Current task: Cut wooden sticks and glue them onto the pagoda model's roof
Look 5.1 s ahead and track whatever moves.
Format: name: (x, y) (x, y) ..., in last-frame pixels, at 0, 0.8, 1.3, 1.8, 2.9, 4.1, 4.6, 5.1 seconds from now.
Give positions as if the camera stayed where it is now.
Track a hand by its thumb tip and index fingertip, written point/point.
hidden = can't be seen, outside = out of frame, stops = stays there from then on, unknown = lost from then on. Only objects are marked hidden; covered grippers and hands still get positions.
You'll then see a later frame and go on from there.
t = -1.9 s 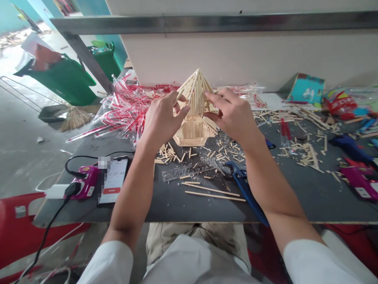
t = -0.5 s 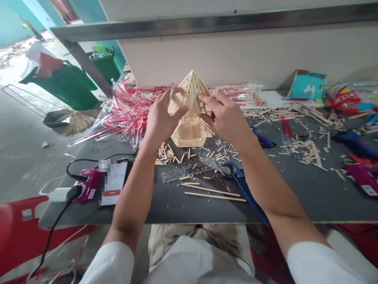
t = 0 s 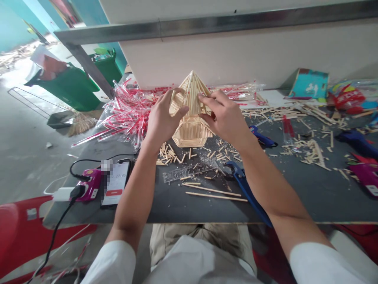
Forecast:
right hand: (200, 112)/(196, 97) (199, 112)/(197, 87) (201, 113)/(194, 106) (202, 114)/(197, 114) (200, 113)/(197, 114) (191, 118)/(183, 108) (191, 118)/(187, 115) (190, 117)/(187, 114)

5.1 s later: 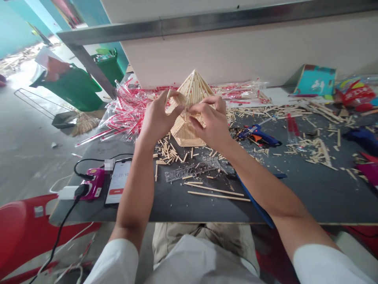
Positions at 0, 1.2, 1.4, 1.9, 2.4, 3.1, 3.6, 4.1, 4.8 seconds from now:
thin wooden stick: (168, 95) hidden hidden hidden (209, 119) (206, 126) stops
left hand: (181, 108)/(181, 94) (183, 110)/(176, 112) (185, 112)/(177, 113) (204, 122)/(199, 132) (210, 120)/(213, 123) (206, 114)/(207, 117) (206, 114)/(206, 117) (206, 115)/(210, 117) (207, 116)/(210, 118)
right hand: (192, 116)/(188, 113) (255, 118)/(271, 121) unknown

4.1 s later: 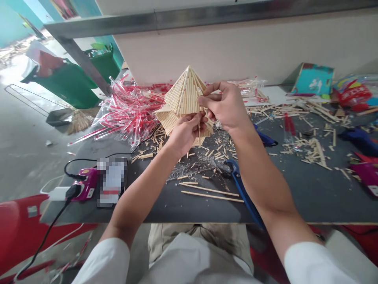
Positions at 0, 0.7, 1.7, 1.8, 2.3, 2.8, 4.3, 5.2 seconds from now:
thin wooden stick: (199, 125) (199, 126) (199, 126) (199, 126) (199, 126) (200, 125) (204, 159) (205, 157)
left hand: (201, 114)/(205, 116) (202, 115)/(205, 117) (200, 115)/(206, 115) (200, 114)/(206, 115) (199, 114)/(205, 115) (200, 113)/(205, 115) (199, 163)/(205, 167) (200, 162)/(204, 157)
right hand: (191, 94)/(199, 90) (193, 96)/(202, 96) (194, 99)/(205, 97) (194, 99)/(205, 97) (198, 100)/(206, 97) (196, 99)/(206, 98) (204, 161)/(207, 161) (207, 159)/(209, 159)

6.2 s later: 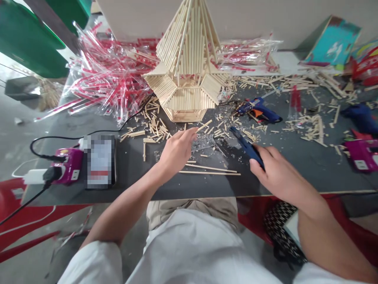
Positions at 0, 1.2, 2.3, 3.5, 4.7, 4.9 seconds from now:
blue-handled cutter: (250, 151) (212, 142) (210, 143) (210, 152) (238, 158) (238, 158)
thin wooden stick: (203, 127) (201, 129) (200, 132) (195, 148) hidden hidden
left hand: (192, 137)/(198, 130) (192, 137)/(197, 134) (193, 140)/(196, 141) (194, 147)/(192, 155) (191, 135)/(196, 131) (189, 134)/(193, 132)
right hand: (251, 159)/(250, 147) (216, 149)/(212, 152) (211, 149)/(219, 162) (219, 158)/(225, 172) (250, 134)/(255, 129) (258, 113)/(267, 111)

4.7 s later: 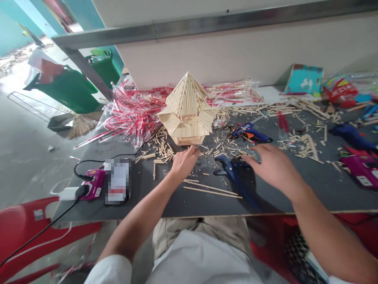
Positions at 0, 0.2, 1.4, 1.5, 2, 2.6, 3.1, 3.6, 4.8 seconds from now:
blue hot glue gun with orange trigger: (251, 133) (251, 131) (268, 101) (279, 85) (247, 79) (236, 86) (233, 87) (234, 87) (236, 85)
left hand: (194, 156)/(198, 153) (192, 155)/(195, 153) (191, 156)/(196, 150) (190, 156)/(195, 149) (186, 157)/(189, 154) (190, 159)/(197, 151) (193, 158)/(197, 151) (194, 158)/(198, 152) (194, 159)/(199, 155)
right hand: (243, 154)/(249, 150) (249, 136)/(257, 133) (249, 112)/(262, 106) (254, 98)/(270, 88) (237, 95)/(250, 74) (230, 96)/(236, 82) stops

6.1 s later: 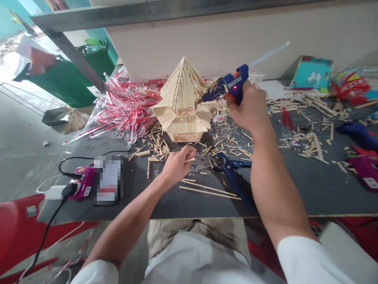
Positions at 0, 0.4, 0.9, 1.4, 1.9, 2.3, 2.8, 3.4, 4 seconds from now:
blue hot glue gun with orange trigger: (229, 85) (228, 84) (231, 83) (252, 125) (255, 127) stops
thin wooden stick: (190, 159) (189, 159) (187, 157) (179, 151) (169, 146) (169, 145) (177, 148) (179, 150) (182, 152)
short wooden stick piece: hidden hidden hidden hidden hidden (195, 113) (194, 99) stops
left hand: (187, 160)/(195, 151) (186, 159)/(195, 151) (189, 154)/(195, 151) (195, 150)/(196, 152) (185, 144)/(184, 149) (185, 139)/(188, 144) (191, 145)/(194, 150) (194, 147)/(196, 153) (197, 150)/(197, 157)
right hand: (226, 99)/(230, 86) (224, 97)/(230, 85) (225, 99)/(232, 87) (246, 121)/(257, 123) (186, 152)/(181, 147) (194, 123)/(192, 110) (195, 103)/(192, 89) (195, 107)/(195, 88) (200, 107)/(192, 94)

